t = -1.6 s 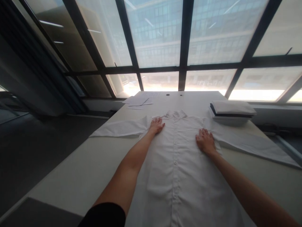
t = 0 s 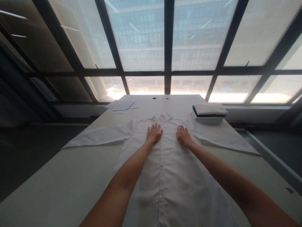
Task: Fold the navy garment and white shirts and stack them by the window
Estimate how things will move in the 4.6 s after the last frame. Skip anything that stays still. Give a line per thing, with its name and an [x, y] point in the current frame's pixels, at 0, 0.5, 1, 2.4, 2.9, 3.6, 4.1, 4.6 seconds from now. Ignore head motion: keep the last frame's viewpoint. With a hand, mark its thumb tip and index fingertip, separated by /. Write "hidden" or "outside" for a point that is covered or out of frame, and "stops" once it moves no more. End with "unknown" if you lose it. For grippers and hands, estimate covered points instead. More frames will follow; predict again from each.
white long-sleeved button-up shirt: [162, 159] [162, 159] [162, 159] [161, 159] [162, 160] [161, 159] [163, 163] [160, 165]
right hand: [177, 133]/[177, 128] [173, 126]/[175, 121] [178, 123]/[182, 120] [238, 140]/[239, 139] [212, 122]/[210, 123] [206, 133]/[210, 131] [176, 139]/[175, 133] [187, 148]/[183, 143]

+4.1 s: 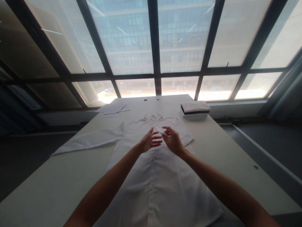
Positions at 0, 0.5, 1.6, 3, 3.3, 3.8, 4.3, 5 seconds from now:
white long-sleeved button-up shirt: [152, 159] [151, 162] [150, 161] [153, 154] [152, 153] [153, 152] [151, 158] [151, 158]
left hand: [153, 129]/[158, 134] [139, 154]/[141, 147] [121, 165]/[119, 162] [174, 118]/[170, 116] [174, 118]/[171, 116] [174, 119]/[174, 116] [177, 125]/[177, 121] [180, 127]/[178, 122]
right hand: [163, 136]/[161, 130] [173, 143]/[170, 139] [185, 136]/[184, 134] [184, 136]/[182, 134] [184, 136]/[182, 136] [187, 137]/[185, 137] [176, 140]/[178, 133] [175, 143]/[181, 137]

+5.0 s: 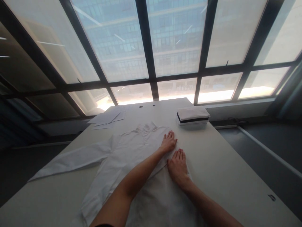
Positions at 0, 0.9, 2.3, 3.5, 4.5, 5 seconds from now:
left hand: [176, 138]/[174, 132] [161, 151]/[158, 143] [124, 180]/[126, 168] [159, 170]/[159, 156] [148, 187]/[151, 173] [144, 186]/[150, 175]
right hand: [170, 160]/[177, 151] [171, 161]/[179, 152] [140, 170]/[141, 158] [159, 150]/[161, 141] unknown

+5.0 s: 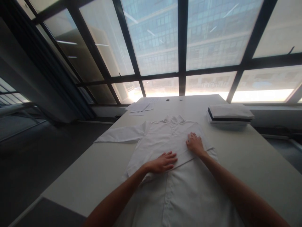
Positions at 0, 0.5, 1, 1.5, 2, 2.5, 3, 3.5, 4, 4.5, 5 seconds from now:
left hand: [173, 167]/[178, 160] [173, 122]/[175, 120] [168, 121]/[170, 120] [167, 122]/[168, 120] [166, 123]/[168, 121] [160, 121]/[160, 117] [171, 125]/[170, 121] [166, 123]/[164, 120] [174, 124]/[172, 120] [167, 123]/[164, 119] [175, 126]/[176, 123]
right hand: [187, 140]/[188, 135] [179, 126]/[180, 121] [182, 123]/[183, 118] [179, 120]/[180, 115] [180, 118]/[179, 116] [183, 123]/[180, 124] [182, 123]/[178, 121] [175, 127]/[176, 121] [176, 126]/[176, 121] [178, 125]/[186, 121] [176, 127]/[176, 122]

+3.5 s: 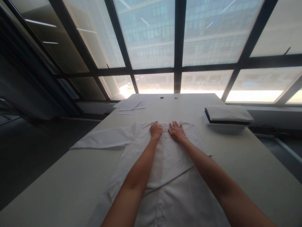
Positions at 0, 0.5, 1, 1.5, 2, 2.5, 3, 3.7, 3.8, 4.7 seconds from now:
left hand: [160, 125]/[158, 122] [169, 126]/[167, 121] [161, 124]/[157, 120] [169, 129]/[171, 124] [169, 129]/[170, 123] [169, 129]/[170, 123] [165, 126]/[164, 119] [168, 128]/[166, 122] [168, 127]/[164, 122] [166, 125]/[162, 122]
right hand: [169, 129]/[170, 123] [170, 128]/[170, 123] [173, 128]/[181, 123] [170, 129]/[171, 124] [170, 129]/[171, 123] [172, 128]/[178, 123] [170, 129]/[171, 123] [170, 129]/[175, 123] [171, 129]/[175, 123] [173, 128]/[178, 123]

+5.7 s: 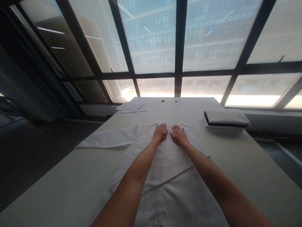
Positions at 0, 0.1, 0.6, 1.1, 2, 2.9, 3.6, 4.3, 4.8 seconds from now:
left hand: [167, 129]/[167, 125] [167, 129]/[167, 124] [165, 128]/[161, 124] [164, 129]/[164, 123] [168, 130]/[166, 125] [164, 128]/[159, 124] [170, 130]/[168, 125] [158, 136]/[157, 131] [144, 151]/[145, 143]
right hand: [171, 133]/[173, 126] [171, 132]/[175, 126] [172, 132]/[176, 126] [172, 132]/[176, 126] [173, 132]/[178, 126] [178, 130]/[181, 125] [177, 135]/[177, 129] stops

